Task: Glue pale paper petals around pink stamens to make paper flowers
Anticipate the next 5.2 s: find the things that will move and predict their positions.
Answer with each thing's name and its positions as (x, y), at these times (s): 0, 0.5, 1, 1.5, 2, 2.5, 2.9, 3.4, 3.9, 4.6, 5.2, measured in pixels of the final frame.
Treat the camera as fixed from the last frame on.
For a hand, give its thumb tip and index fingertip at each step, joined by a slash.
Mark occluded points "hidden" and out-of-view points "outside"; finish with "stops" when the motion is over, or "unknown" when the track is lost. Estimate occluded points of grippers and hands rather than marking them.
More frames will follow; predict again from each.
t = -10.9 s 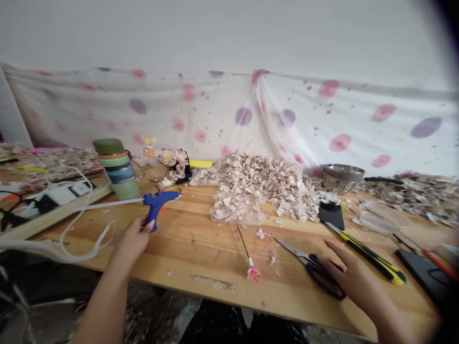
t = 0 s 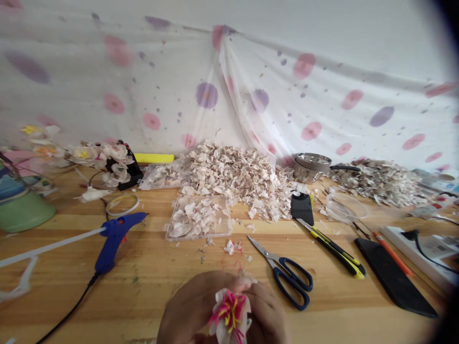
paper flower with pink stamens on a stem: (230, 317) (230, 325) (215, 320) (217, 303) (211, 304) (218, 294) (224, 289) (250, 312) (247, 303) (187, 274) (124, 297)
right hand: (242, 310)/(231, 306) (244, 311)/(235, 308) (243, 311)/(234, 310) (244, 314)/(238, 313) (241, 312)/(230, 314) (241, 316)/(237, 306) (249, 308)/(236, 310) (239, 304)/(234, 310) (242, 299)/(241, 314) (222, 298)/(212, 308) unknown

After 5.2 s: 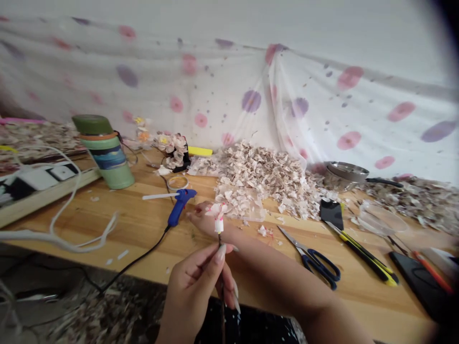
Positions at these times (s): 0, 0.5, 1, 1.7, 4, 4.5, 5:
paper flower with pink stamens on a stem: (219, 227) (198, 228) (205, 223) (220, 221) hidden (218, 225) (214, 224)
pale paper petal: hidden hidden hidden hidden hidden (232, 226) (226, 238)
left hand: (225, 249)/(234, 250) (205, 249)/(213, 247) (214, 240)/(217, 239) (227, 232)/(227, 236) unknown

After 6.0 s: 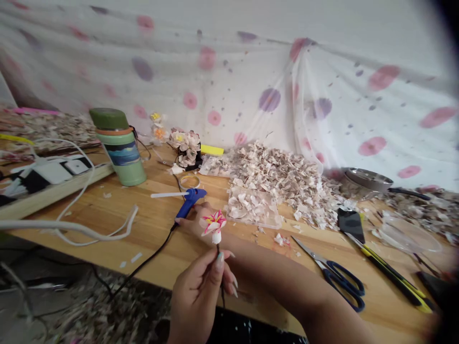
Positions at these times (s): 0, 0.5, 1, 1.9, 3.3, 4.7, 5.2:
paper flower with pink stamens on a stem: (217, 237) (198, 245) (252, 240) (254, 242) (188, 242) (234, 235) (255, 233)
blue hot glue gun: (189, 201) (231, 206) (248, 229) (289, 286) hidden (205, 208) (205, 208)
pale paper petal: (248, 247) (248, 247) (248, 247) (248, 247) (248, 247) (248, 247) (265, 254)
left hand: (222, 252)/(230, 255) (208, 269)/(213, 268) (254, 255)/(252, 259) (257, 257)/(254, 264) (193, 262)/(200, 266) (241, 251)/(237, 255) (261, 248)/(256, 253)

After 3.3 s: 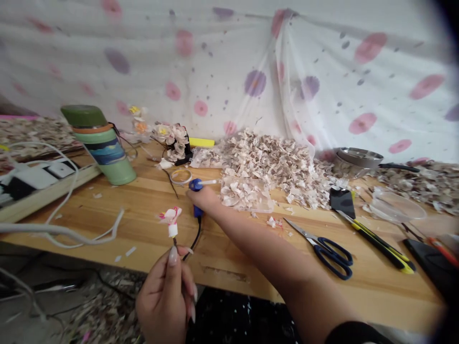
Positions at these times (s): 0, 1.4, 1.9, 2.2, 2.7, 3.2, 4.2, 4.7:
paper flower with pink stamens on a stem: (173, 230) (223, 221) (244, 217) (241, 218) (250, 227) stops
pale paper petal: (235, 231) (235, 231) (246, 237) (246, 229) (252, 220) (253, 220) (252, 219) (250, 216)
left hand: (178, 248)/(188, 252) (229, 234)/(228, 240) (249, 230)/(246, 236) (246, 232)/(244, 239) (252, 238)/(250, 248) (256, 242)/(253, 251) stops

